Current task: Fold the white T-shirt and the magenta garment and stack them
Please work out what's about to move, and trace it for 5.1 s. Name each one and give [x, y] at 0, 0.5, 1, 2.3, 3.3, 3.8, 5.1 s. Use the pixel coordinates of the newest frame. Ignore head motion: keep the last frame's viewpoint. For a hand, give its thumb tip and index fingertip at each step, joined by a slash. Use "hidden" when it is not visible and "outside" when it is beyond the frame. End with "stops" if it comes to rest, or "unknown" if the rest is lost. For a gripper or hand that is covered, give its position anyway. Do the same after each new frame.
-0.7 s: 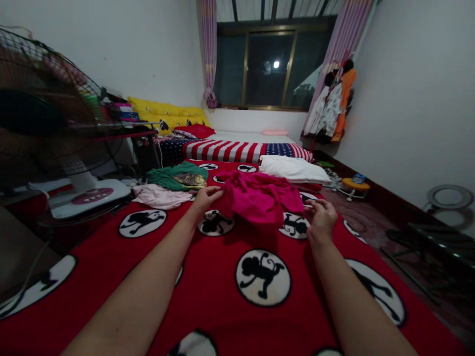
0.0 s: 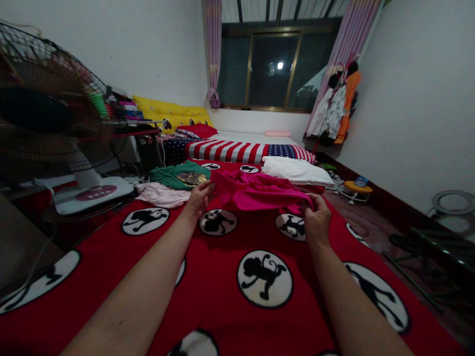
magenta T-shirt: [258, 193] [258, 205] [255, 252] [257, 246] [263, 240] [262, 237] [255, 228]
left hand: [217, 185]/[214, 184] [193, 178]/[200, 185] [242, 206]/[245, 204] [237, 194]/[237, 192] [269, 209]/[264, 203] [267, 206]/[265, 203] [259, 192]/[260, 179]
right hand: [301, 202]/[302, 195] [334, 207]/[322, 203] [298, 209]/[291, 206] [314, 213]/[315, 216] [313, 199]/[311, 200] [275, 193]/[277, 188] [274, 189]/[279, 181]

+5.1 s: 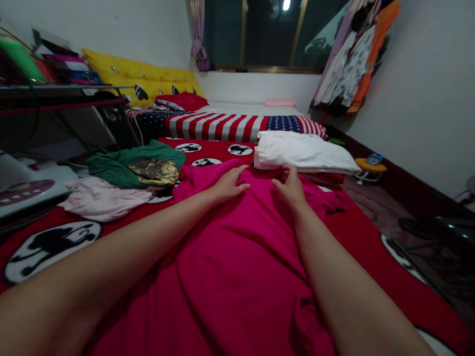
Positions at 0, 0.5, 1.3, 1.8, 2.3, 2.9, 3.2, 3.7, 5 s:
magenta T-shirt: [241, 242] [237, 256] [233, 324] [226, 339] outside [218, 317] [225, 330] [241, 311] [235, 279]
left hand: [249, 186]/[251, 166] [223, 234]/[225, 206] outside outside outside outside outside/[293, 315] [267, 334]/[267, 264] [233, 220]/[237, 205]
right hand: [272, 180]/[279, 167] [269, 182]/[281, 176] outside outside unknown

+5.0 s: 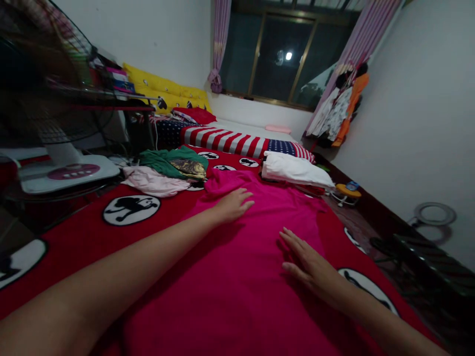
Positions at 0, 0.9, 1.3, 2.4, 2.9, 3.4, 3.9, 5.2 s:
magenta T-shirt: [249, 252] [249, 252] [241, 232] [246, 231] [246, 235] [252, 235] [258, 245] [268, 243]
left hand: [254, 205]/[254, 198] [241, 198]/[238, 190] [205, 177]/[210, 174] [211, 172]/[211, 172] [220, 183]/[209, 187] [229, 179]/[229, 173] [215, 230]/[216, 207] [218, 310]/[230, 291]
right hand: [281, 264]/[276, 236] [263, 216]/[264, 214] [242, 210]/[240, 204] [242, 210]/[240, 204] [242, 210]/[240, 205] [245, 207]/[244, 199] [257, 197]/[262, 190] unknown

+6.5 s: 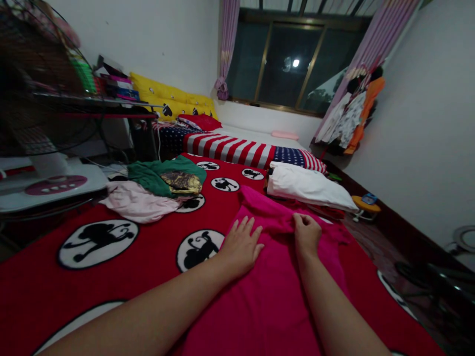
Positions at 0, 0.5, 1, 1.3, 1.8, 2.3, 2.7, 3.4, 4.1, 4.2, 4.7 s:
magenta T-shirt: [271, 277] [267, 257] [271, 256] [273, 257] [268, 254] [272, 265] [272, 265] [272, 268] [271, 291] [271, 301] [276, 309]
left hand: [263, 245]/[262, 227] [239, 217]/[244, 212] [238, 221]/[243, 216] [239, 223]/[244, 219] [241, 221]/[247, 220] [247, 226]/[254, 222] [257, 239]/[266, 226] [262, 244]/[272, 238] [261, 248]/[267, 247] [272, 276]/[269, 270] [273, 282]/[284, 281]
right hand: [297, 214]/[292, 215] [270, 190]/[266, 188] [266, 196]/[269, 198] [269, 194]/[269, 193] [255, 184]/[255, 186] [286, 200]/[286, 200] [280, 213]/[284, 218] [289, 209]/[291, 210] [287, 228]/[284, 224] [283, 234]/[281, 227] [288, 230]/[285, 226]

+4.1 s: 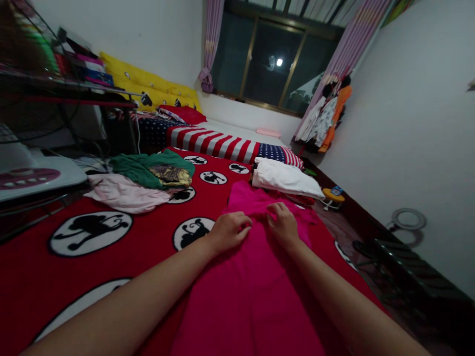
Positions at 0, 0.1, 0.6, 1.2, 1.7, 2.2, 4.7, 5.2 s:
magenta T-shirt: [256, 262] [256, 270] [260, 275] [257, 297] [265, 278] [268, 265] [247, 282] [251, 248]
left hand: [248, 228]/[253, 228] [257, 249]/[255, 246] [258, 253]/[267, 251] [227, 285]/[234, 283] [274, 263]/[272, 237] [275, 260]/[270, 235] unknown
right hand: [269, 213]/[267, 209] [266, 218]/[265, 212] [270, 214]/[268, 211] [272, 310]/[254, 301] [306, 242]/[307, 236] [307, 211]/[311, 212] outside [277, 196]/[277, 196]

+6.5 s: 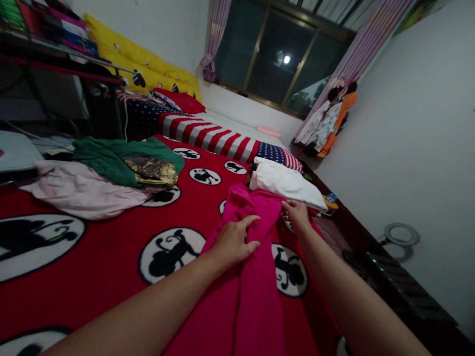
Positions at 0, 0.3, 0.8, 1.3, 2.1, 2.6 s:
magenta T-shirt: [243, 269] [242, 268] [238, 275] [232, 324] outside outside
left hand: [257, 244]/[261, 220] [261, 249]/[263, 235] [256, 225]/[256, 237] [213, 276]/[223, 276] unknown
right hand: [280, 202]/[279, 207] [279, 208]/[279, 209] [250, 223]/[244, 213] outside/[278, 335] outside outside

